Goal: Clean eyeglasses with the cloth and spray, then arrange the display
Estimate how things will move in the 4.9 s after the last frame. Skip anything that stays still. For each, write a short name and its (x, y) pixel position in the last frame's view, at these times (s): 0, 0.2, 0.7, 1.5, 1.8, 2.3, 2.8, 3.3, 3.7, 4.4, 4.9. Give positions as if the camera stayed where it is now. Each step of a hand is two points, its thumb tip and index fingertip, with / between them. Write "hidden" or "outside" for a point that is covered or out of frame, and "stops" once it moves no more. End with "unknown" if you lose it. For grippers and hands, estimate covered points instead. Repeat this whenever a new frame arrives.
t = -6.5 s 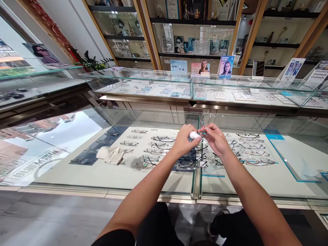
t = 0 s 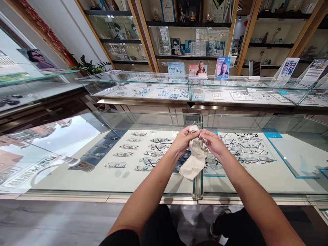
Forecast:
beige cleaning cloth: (195, 154) (195, 153) (195, 154) (195, 154) (195, 155) (195, 155) (198, 151) (199, 150) (189, 141) (124, 144) (111, 172)
thin-rimmed round eyeglasses: (200, 137) (202, 135) (201, 136) (201, 136) (198, 137) (198, 137) (207, 128) (213, 124) (217, 120) (211, 121) (199, 141)
left hand: (201, 132)/(197, 131) (197, 128)/(198, 130) (201, 131)/(197, 131) (202, 133)/(197, 129) (195, 125)/(192, 132) (197, 126)/(192, 132) (196, 126)/(200, 129) (207, 137)/(205, 129) (187, 121)/(186, 119) (125, 125)/(112, 128) (156, 144)/(156, 147)
right hand: (199, 134)/(200, 137) (200, 132)/(202, 135) (198, 134)/(200, 137) (199, 134)/(202, 139) (196, 136)/(200, 140) (195, 138)/(199, 142) (206, 126)/(208, 130) (212, 122)/(213, 125) (218, 118)/(218, 122) (213, 120)/(214, 124) (203, 143)/(205, 144)

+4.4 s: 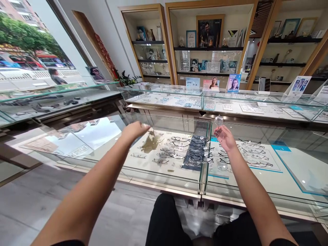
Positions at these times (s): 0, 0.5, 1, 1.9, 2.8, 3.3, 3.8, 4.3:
beige cleaning cloth: (149, 139) (148, 151) stops
thin-rimmed round eyeglasses: (218, 126) (207, 139) (207, 163) (210, 157) (213, 169) (212, 162) (210, 165) (210, 165)
left hand: (151, 124)/(143, 125) (176, 139)/(175, 141) (212, 176)/(202, 152) (200, 160)/(182, 144) (203, 175)/(188, 156) (201, 165)/(189, 150) (205, 172)/(186, 162) (203, 172)/(185, 161)
right hand: (220, 126)/(221, 129) (210, 140)/(212, 143) (216, 173)/(220, 176) (229, 170)/(239, 154) (231, 184)/(240, 168) (223, 176)/(231, 163) (229, 173)/(232, 155) (228, 175)/(234, 159)

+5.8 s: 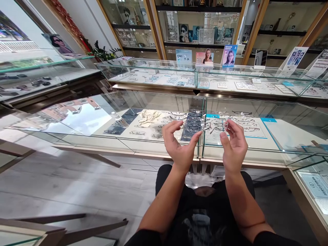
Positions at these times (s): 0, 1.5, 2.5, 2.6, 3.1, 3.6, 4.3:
thin-rimmed round eyeglasses: (206, 124) (204, 124) (199, 130) (198, 131) (193, 144) (189, 115) (183, 111)
left hand: (199, 130)/(183, 122) (196, 129)/(180, 122) (194, 132)/(176, 124) (191, 131)/(178, 123) (194, 139)/(193, 139) (172, 129)/(172, 132) (165, 131)/(164, 134)
right hand: (221, 132)/(226, 120) (224, 127)/(220, 122) (220, 127)/(218, 128) (221, 128)/(216, 128) (195, 144)/(191, 138) (189, 117)/(192, 120) (184, 109)/(183, 111)

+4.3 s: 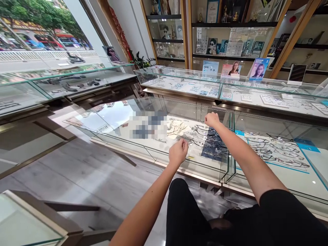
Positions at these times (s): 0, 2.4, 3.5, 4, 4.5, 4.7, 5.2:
fold-down display case door: hidden (249, 193) (250, 215) (276, 225) stops
left hand: (186, 143)/(185, 146) (220, 182)/(218, 184) (220, 205)/(216, 206) (238, 225)/(225, 226) (235, 176)/(232, 171) (231, 163)/(227, 165) (230, 163)/(227, 165)
right hand: (206, 121)/(205, 123) outside outside (305, 212)/(302, 213) (302, 183)/(298, 184) (283, 161)/(281, 161) (278, 157)/(276, 156)

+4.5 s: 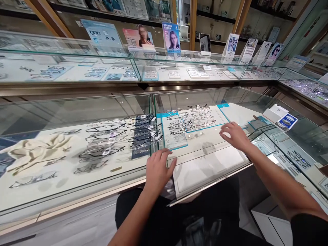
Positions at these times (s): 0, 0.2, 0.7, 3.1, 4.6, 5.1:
light metal-frame eyeglasses: hidden hidden (203, 120) (239, 126) (243, 127) (244, 127)
left hand: (174, 157)/(171, 154) (168, 148)/(165, 152) (168, 148)/(166, 151) (156, 169)/(156, 164) unknown
right hand: (220, 133)/(219, 135) (209, 123)/(208, 124) (207, 121)/(205, 121) (239, 126)/(243, 126) (232, 123)/(237, 121) (232, 123)/(236, 122)

